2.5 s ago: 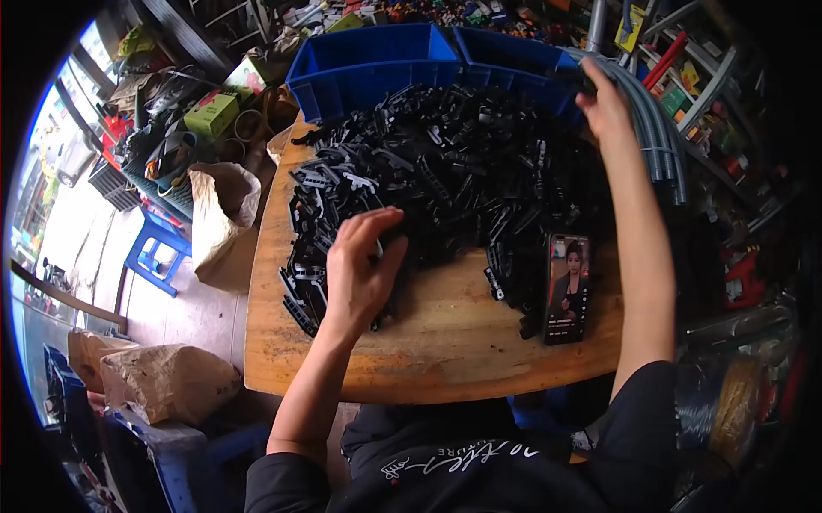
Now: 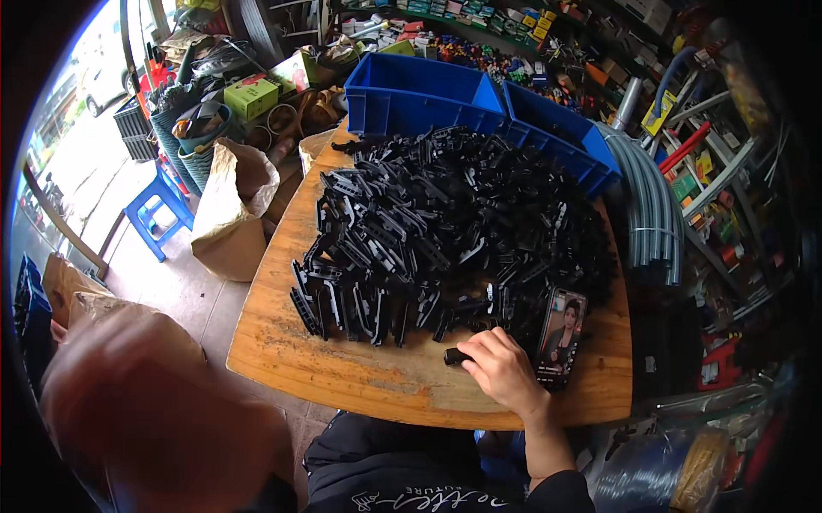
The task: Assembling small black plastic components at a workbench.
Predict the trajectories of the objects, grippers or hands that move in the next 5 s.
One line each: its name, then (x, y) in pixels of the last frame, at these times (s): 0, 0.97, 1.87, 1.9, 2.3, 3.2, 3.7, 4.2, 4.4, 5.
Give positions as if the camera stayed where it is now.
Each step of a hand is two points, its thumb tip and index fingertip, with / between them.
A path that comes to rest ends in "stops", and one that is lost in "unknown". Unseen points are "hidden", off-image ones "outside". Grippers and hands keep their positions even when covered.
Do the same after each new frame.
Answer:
bunch of black plastic clips: hidden (455, 305) (474, 335) (478, 334) (470, 364) (412, 369) (435, 325) (457, 348) (457, 350) (445, 373)
small black plastic lever: (455, 355) (478, 340) (487, 344) (487, 344) hidden hidden hidden hidden hidden hidden
left hand: (283, 279)/(274, 229) (456, 323)/(456, 298) (470, 360)/(455, 337) (470, 361)/(455, 338) (462, 386)/(449, 366) (420, 392)/(435, 375) (444, 348)/(451, 338) (458, 362)/(461, 340) (464, 367)/(462, 342) (450, 390)/(446, 365)
right hand: (473, 364)/(468, 347) (496, 344)/(498, 336) (477, 352)/(490, 334) (476, 351)/(491, 330) (473, 372)/(485, 358) (447, 403)/(440, 389) (484, 358)/(489, 341) (474, 359)/(481, 340) (472, 361)/(485, 331) (462, 374)/(472, 355)

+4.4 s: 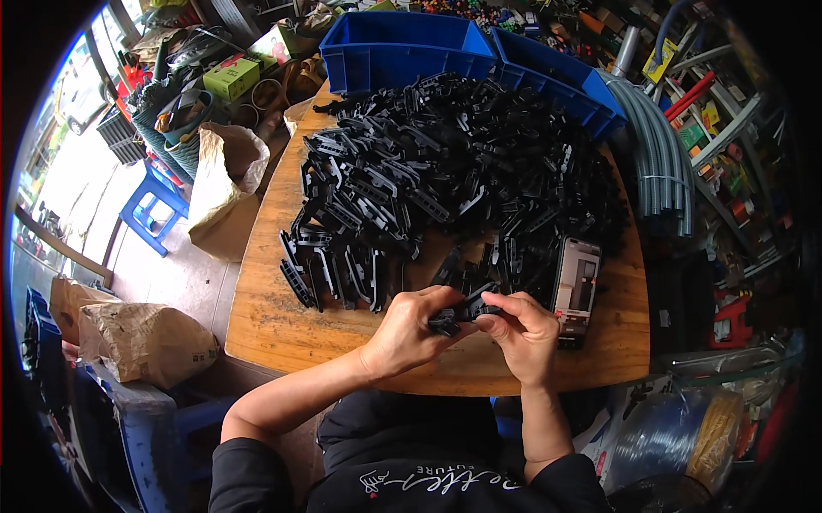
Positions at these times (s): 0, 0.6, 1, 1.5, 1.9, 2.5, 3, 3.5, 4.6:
bunch of black plastic clips: (459, 312) (446, 340) (370, 300) (423, 295) (397, 277) (451, 296) (466, 304) (465, 321) (476, 342)
left hand: (468, 330)/(463, 303) (454, 358)/(447, 330) (393, 320)/(401, 274) (444, 308)/(429, 283) (414, 297)/(422, 284) (458, 323)/(459, 309) (475, 330)/(464, 310) (474, 340)/(465, 314) (485, 362)/(475, 337)
right hand: (476, 324)/(488, 289) (465, 341)/(475, 317) (451, 274)/(438, 261) (467, 293)/(479, 280) (474, 302)/(472, 273) (482, 315)/(498, 296) (479, 322)/(500, 282) (476, 327)/(489, 308) (490, 358)/(499, 320)

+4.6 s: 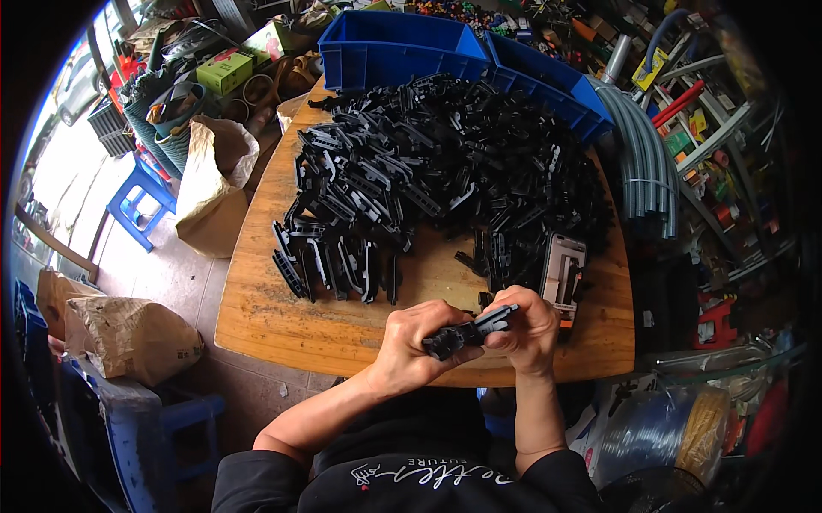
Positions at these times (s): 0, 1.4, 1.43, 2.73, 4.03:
bunch of black plastic clips: (467, 332) (452, 293) (453, 287) hidden hidden
left hand: (477, 352)/(466, 327) (459, 310)/(462, 294) (462, 315)/(461, 287) (381, 198)/(383, 177) (453, 309)/(455, 301)
right hand: (482, 347)/(490, 310) (487, 292)/(472, 272) (477, 292)/(470, 267) (602, 56)/(590, 57) (524, 349)/(579, 311)

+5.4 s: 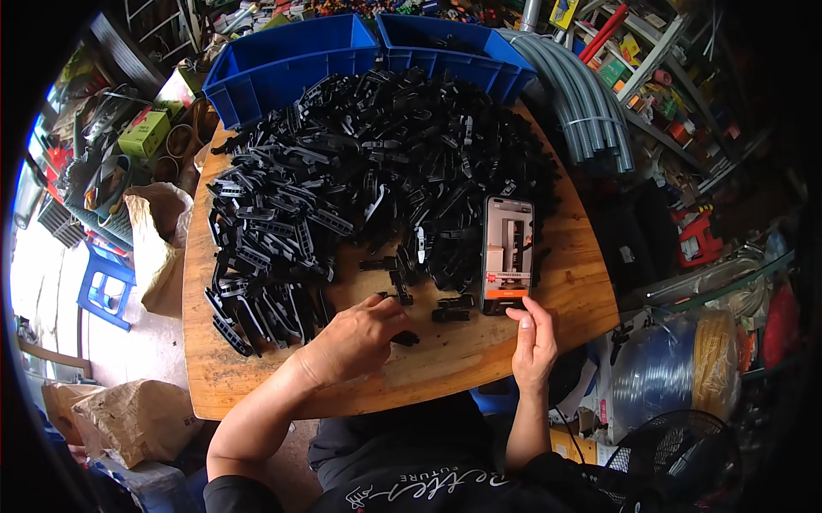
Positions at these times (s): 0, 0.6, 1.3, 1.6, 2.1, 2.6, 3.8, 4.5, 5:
smartphone: (509, 254) (511, 254) (491, 258) stops
bunch of black plastic clips: hidden hidden hidden hidden (407, 287) (382, 266) (408, 291) (421, 316) (245, 274)
small black plastic lever: (450, 314) (450, 314) (450, 314) (450, 314) (450, 314) (450, 314) (426, 300) hidden hidden
left hand: (381, 339)/(411, 328) (388, 340)/(414, 325) (393, 344)/(414, 320) (407, 335)/(418, 313) (401, 290)/(409, 286) (389, 290)/(400, 272) (412, 326)/(395, 303) (416, 345)/(400, 322) (282, 265)/(266, 244)
right hand: (526, 318)/(526, 300) (547, 257)/(544, 241) (669, 469)/(664, 466) (663, 510)/(657, 512) outside (461, 342)/(456, 319) (416, 309)/(421, 289) (417, 332)/(431, 307) (334, 267)/(327, 243)

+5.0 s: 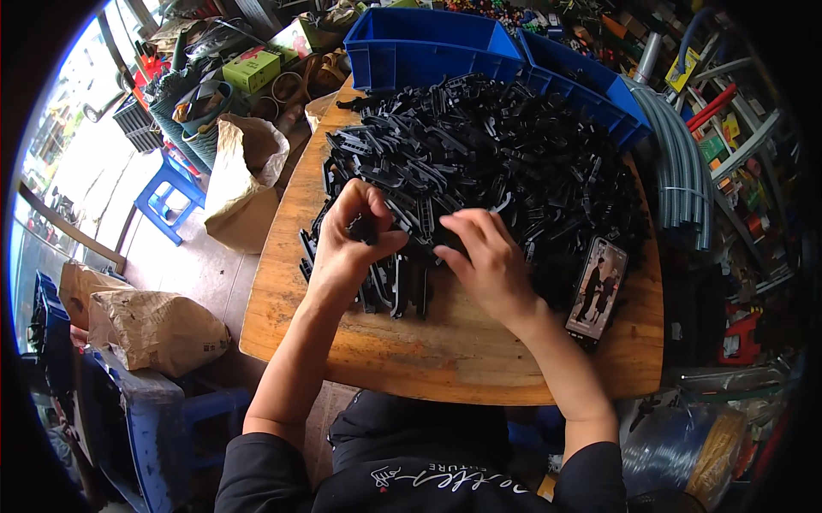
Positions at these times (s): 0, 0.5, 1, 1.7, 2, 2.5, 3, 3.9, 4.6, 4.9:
bunch of black plastic clips: (363, 230) (436, 261) (431, 253) (480, 306) (482, 318) (425, 261) (372, 229) (427, 263) (470, 307) (473, 310)
small black plastic lever: hidden hidden (488, 285) (504, 308) hidden hidden hidden hidden hidden hidden
left hand: (406, 233)/(396, 208) (447, 268)/(451, 239) (447, 276)/(449, 260) (481, 323)/(477, 298) (480, 336)/(477, 310) (445, 291)/(444, 271) (409, 255)/(406, 231) (452, 297)/(454, 277) (475, 328)/(478, 296) (477, 326)/(478, 297)
right hand: (445, 252)/(447, 228) (499, 256)/(503, 240) (506, 291)/(504, 281) (489, 313)/(512, 271) (489, 322)/(508, 306) (441, 282)/(479, 264) (476, 231)/(479, 221) (501, 309)/(500, 287) (492, 317)/(505, 297) (491, 320)/(516, 276)

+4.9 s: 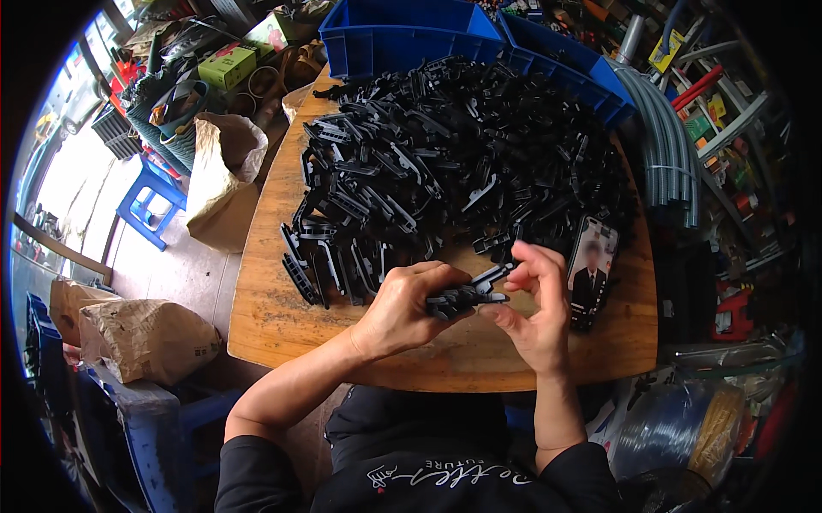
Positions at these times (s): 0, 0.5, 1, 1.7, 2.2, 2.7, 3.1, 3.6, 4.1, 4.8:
bunch of black plastic clips: (465, 296) (470, 309) (469, 311) (472, 319) (475, 296) (497, 262) (520, 276) hidden hidden hidden
left hand: (469, 313)/(469, 283) (471, 326)/(471, 296) (473, 330)/(475, 302) (446, 332)/(477, 299) (483, 319)/(477, 291) (514, 279)/(512, 258) (535, 258)/(491, 216) (399, 179)/(410, 162) (443, 182)/(433, 164) (459, 215)/(462, 223)
right hand: (484, 306)/(507, 259) (482, 324)/(502, 283) (485, 330)/(506, 292) (487, 319)/(498, 295) (497, 319)/(499, 261) (490, 302)/(516, 256) (518, 279)/(525, 241) (617, 39)/(604, 39) (490, 255)/(485, 235) (494, 268)/(495, 253)

